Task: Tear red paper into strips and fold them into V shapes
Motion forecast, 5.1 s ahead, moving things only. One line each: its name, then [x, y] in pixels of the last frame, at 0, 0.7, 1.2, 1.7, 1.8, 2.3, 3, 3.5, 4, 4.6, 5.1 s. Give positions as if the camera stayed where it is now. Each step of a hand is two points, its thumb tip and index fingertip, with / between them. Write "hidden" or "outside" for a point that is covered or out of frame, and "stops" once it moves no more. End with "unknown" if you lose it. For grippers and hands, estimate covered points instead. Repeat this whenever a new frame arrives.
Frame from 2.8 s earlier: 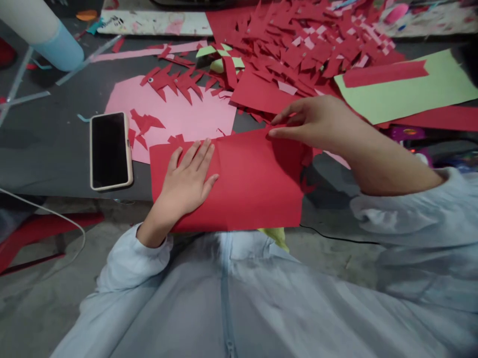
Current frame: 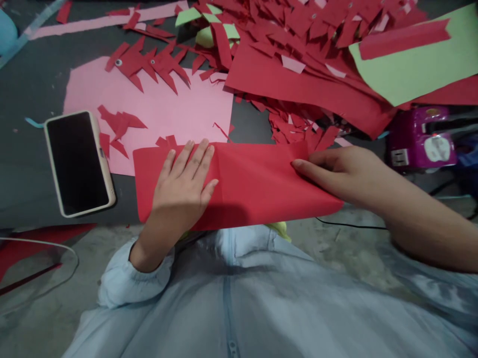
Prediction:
red paper sheet: [226, 185] [227, 198] [251, 228] [247, 226] [246, 230] [247, 237] [250, 236] [250, 240] [239, 232] [239, 239] [235, 241]
left hand: [213, 179]/[212, 147] [210, 170]/[202, 172] [255, 186]/[238, 183] [254, 202]/[237, 197] [253, 200]/[237, 197] [257, 194]/[233, 194] [260, 202]/[206, 199] [251, 200]/[204, 200] unknown
right hand: [292, 166]/[314, 183] [319, 162]/[337, 172] [262, 193]/[247, 170] [250, 203]/[250, 194] [249, 202]/[249, 194] [249, 197]/[255, 188] [249, 199]/[276, 190] [248, 192]/[292, 189] [248, 203]/[254, 199] [243, 195]/[255, 189] [247, 215]/[250, 198]

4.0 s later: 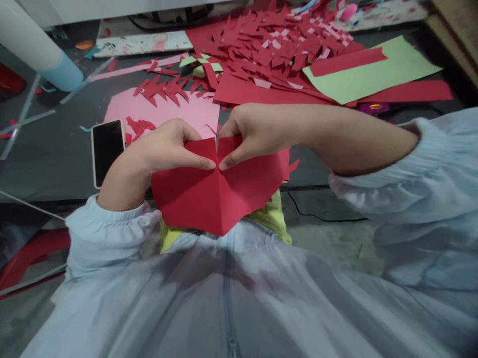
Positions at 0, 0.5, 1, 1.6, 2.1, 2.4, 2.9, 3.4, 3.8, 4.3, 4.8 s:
red paper sheet: [218, 191] [215, 192] [215, 197] [217, 195] [215, 195] [206, 183] [208, 168] [217, 171] [218, 175] stops
right hand: [222, 168]/[227, 166] [216, 159]/[228, 158] [222, 177]/[226, 167] [219, 171]/[219, 166] [219, 167]/[217, 163] [252, 156]/[255, 149] [258, 139]/[267, 139] [267, 141]/[275, 150] [272, 152]/[288, 164] [274, 155]/[287, 168] [277, 158]/[294, 172]

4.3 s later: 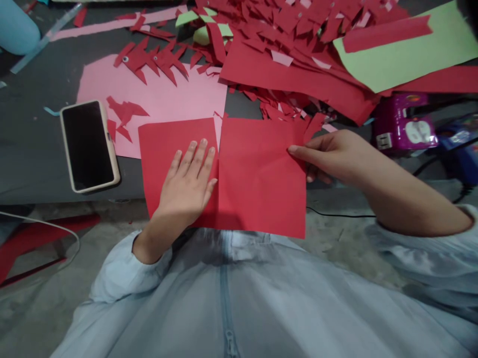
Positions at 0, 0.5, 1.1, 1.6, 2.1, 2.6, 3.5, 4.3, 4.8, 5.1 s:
red paper sheet: [220, 175] [221, 178] [219, 155] [214, 143] [182, 142] [178, 143] [177, 141] [175, 146] [217, 170] [244, 173]
larger red paper piece: hidden hidden hidden hidden hidden [266, 145] [271, 147] [341, 75] [332, 75] [332, 75]
left hand: [213, 180]/[212, 149] [212, 179]/[212, 150] [204, 174]/[200, 143] [210, 180]/[207, 152] [209, 180]/[209, 152] [209, 180]/[209, 152] [209, 180]/[209, 151] [208, 192]/[203, 165] [260, 209]/[252, 178] [230, 201]/[222, 176]
right hand: [286, 152]/[303, 170] [291, 156]/[311, 175] [285, 156]/[309, 171] [282, 146]/[306, 161] [284, 150]/[301, 167] [289, 156]/[310, 172] [292, 179]/[310, 190] [361, 100]/[355, 125] [237, 161]/[260, 174] [265, 158]/[278, 156]

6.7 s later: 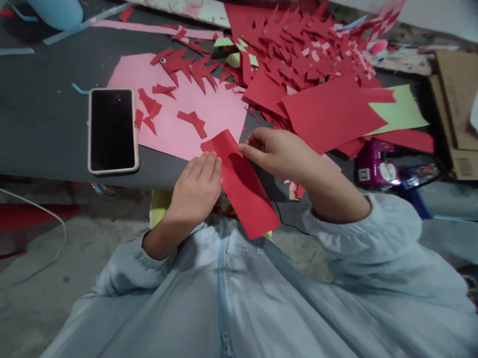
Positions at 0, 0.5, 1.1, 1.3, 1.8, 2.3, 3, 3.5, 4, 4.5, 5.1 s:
red paper sheet: [239, 183] [240, 185] [272, 216] [279, 223] [289, 227] [291, 225] [278, 235] [274, 232] [286, 203] [266, 216] [294, 188]
left hand: [217, 178]/[220, 160] [213, 171]/[212, 154] [268, 178]/[253, 171] [282, 184]/[269, 169] [295, 187]/[279, 175] [295, 185]/[283, 173] [271, 179]/[263, 174] [283, 187]/[266, 175] [293, 212]/[268, 203] [272, 202]/[259, 206] [250, 200]/[254, 199]
right hand: [237, 150]/[244, 157] [232, 155]/[237, 158] [280, 201]/[278, 193] [288, 205]/[283, 199] [293, 207]/[295, 210] [294, 204]/[296, 209] [310, 174]/[304, 184] [305, 182]/[304, 203] [349, 171]/[327, 195] [297, 185]/[294, 179] [334, 175]/[348, 177]

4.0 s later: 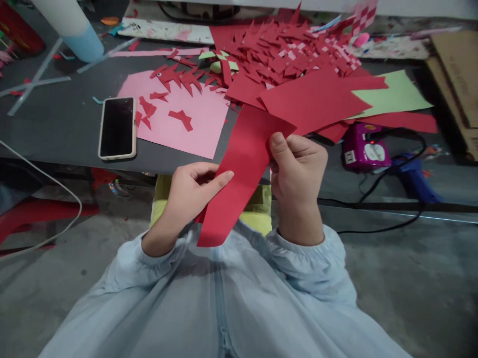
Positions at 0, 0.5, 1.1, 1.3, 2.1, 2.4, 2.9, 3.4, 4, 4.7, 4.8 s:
red paper sheet: [240, 171] [227, 185] [239, 154] [232, 165] [223, 189] [231, 183] [244, 176] [244, 176] [243, 177] [238, 177] [233, 174]
left hand: [241, 175]/[231, 175] [229, 171]/[224, 178] [205, 166]/[211, 166] [206, 167]/[208, 169] [209, 179]/[206, 187] [199, 184]/[195, 191] [184, 178]/[179, 185] [186, 180]/[180, 184] [185, 179]/[178, 186] [180, 173]/[176, 180] [180, 169]/[176, 177]
right hand: [274, 134]/[282, 166] [247, 155]/[250, 152] [273, 143]/[275, 140] [260, 152]/[260, 146] [252, 159]/[254, 163] [264, 154]/[267, 157] [289, 147]/[295, 153] [289, 149]/[297, 153] [288, 153]/[296, 157] [275, 153]/[277, 156] [266, 151]/[269, 154]

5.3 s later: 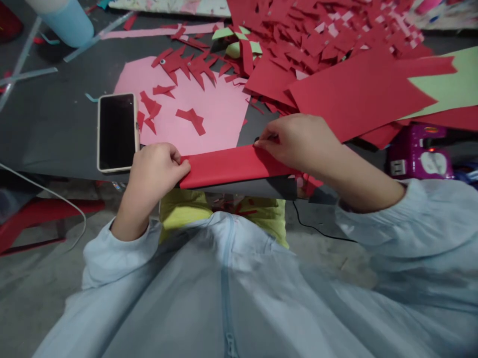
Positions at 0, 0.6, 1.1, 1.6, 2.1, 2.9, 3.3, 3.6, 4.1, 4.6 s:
red paper sheet: [235, 165] [234, 164] [231, 162] [228, 164] [227, 166] [222, 169] [226, 168] [229, 165] [240, 162] [238, 153]
left hand: [187, 167]/[179, 172] [200, 168]/[214, 166] [210, 177]/[221, 168] [214, 197]/[230, 175] [196, 195]/[214, 186] [181, 206]/[200, 191] [215, 209]/[224, 180] [218, 211]/[228, 178] [191, 185]/[211, 175] [183, 160]/[181, 157]
right hand: [260, 142]/[260, 146] [261, 144]/[253, 149] [238, 162]/[255, 151] [237, 172]/[250, 157] [238, 174]/[250, 156] [242, 179]/[257, 160] [236, 174]/[249, 158] [255, 172]/[255, 152] [284, 160]/[277, 149] [280, 149]/[276, 149]

